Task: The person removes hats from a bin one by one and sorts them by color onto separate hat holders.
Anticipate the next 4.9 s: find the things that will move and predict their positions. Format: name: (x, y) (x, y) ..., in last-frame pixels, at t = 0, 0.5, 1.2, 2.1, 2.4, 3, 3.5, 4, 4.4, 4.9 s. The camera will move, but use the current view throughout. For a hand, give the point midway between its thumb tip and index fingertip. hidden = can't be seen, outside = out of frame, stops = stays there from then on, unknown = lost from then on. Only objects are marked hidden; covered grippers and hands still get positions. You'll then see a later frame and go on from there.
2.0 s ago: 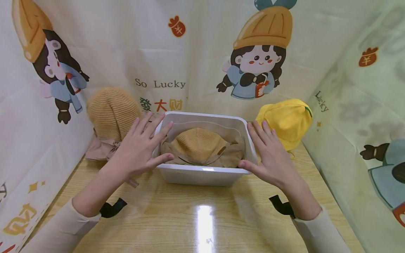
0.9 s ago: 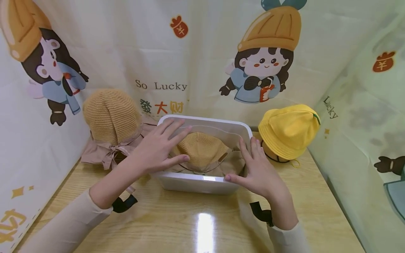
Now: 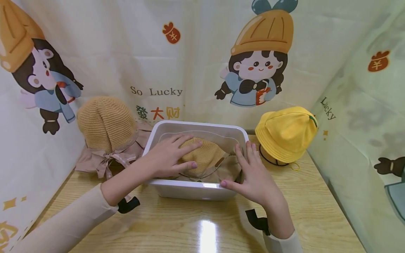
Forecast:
left hand: (199, 155) (202, 161) (200, 169) (195, 166) (193, 164) (190, 168) (192, 163) (190, 159) (185, 144) (189, 142)

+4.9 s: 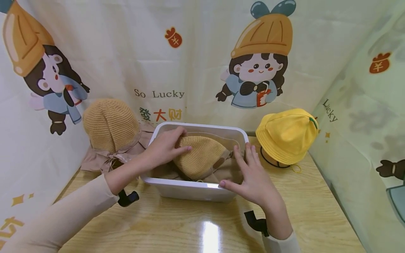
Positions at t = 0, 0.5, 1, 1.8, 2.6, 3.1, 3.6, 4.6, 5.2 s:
tan woven hat with khaki fabric brim: (201, 157) (201, 156) (201, 151) (197, 146) (186, 139) (173, 131) (155, 119) (110, 92) (106, 103)
left hand: (189, 143) (193, 139) (193, 134) (189, 127) (173, 110) (154, 98) (124, 78) (59, 45) (68, 61)

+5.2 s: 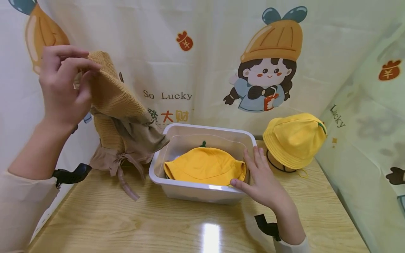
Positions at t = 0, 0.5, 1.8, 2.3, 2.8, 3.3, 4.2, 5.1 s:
tan woven hat with khaki fabric brim: (121, 103) (115, 113) (114, 119) (115, 121) (117, 126) (113, 120) (108, 117) (111, 117)
left hand: (89, 62) (93, 73) (101, 79) (94, 77) (100, 79) (95, 83) (80, 74) (86, 79)
right hand: (238, 166) (197, 148) (108, 84) (109, 80) (113, 82) (104, 82) (128, 78) (131, 83)

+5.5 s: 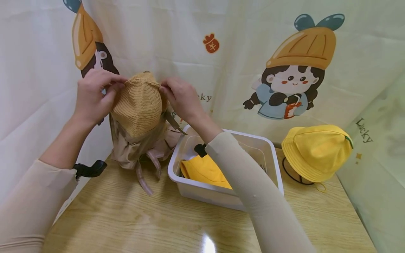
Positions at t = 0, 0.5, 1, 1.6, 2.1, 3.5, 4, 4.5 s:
tan woven hat with khaki fabric brim: (138, 116) (136, 118) (136, 119) (139, 119) (138, 124) (140, 127) stops
left hand: (120, 79) (118, 81) (118, 82) (136, 97) (132, 95) (136, 105) (141, 110) (140, 113)
right hand: (158, 87) (155, 90) (153, 90) (145, 83) (130, 83) (132, 95) (139, 100) (140, 104)

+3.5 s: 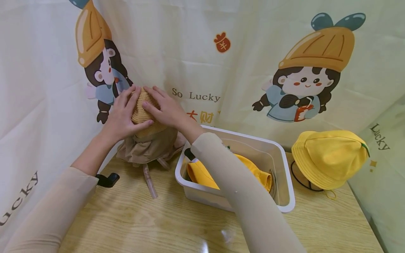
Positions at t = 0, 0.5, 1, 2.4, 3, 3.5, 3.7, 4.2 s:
left hand: (145, 105) (149, 110) (148, 113) (145, 108) (148, 112) (148, 119) (148, 118) (144, 113)
right hand: (141, 94) (147, 99) (149, 103) (145, 102) (146, 104) (147, 116) (147, 115) (144, 110)

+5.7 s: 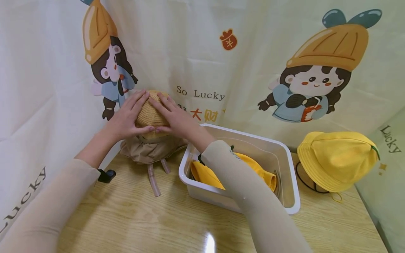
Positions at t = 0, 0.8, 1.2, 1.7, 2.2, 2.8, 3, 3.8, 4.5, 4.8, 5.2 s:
left hand: (149, 111) (148, 111) (165, 121) (192, 151) (205, 171) (210, 174) stops

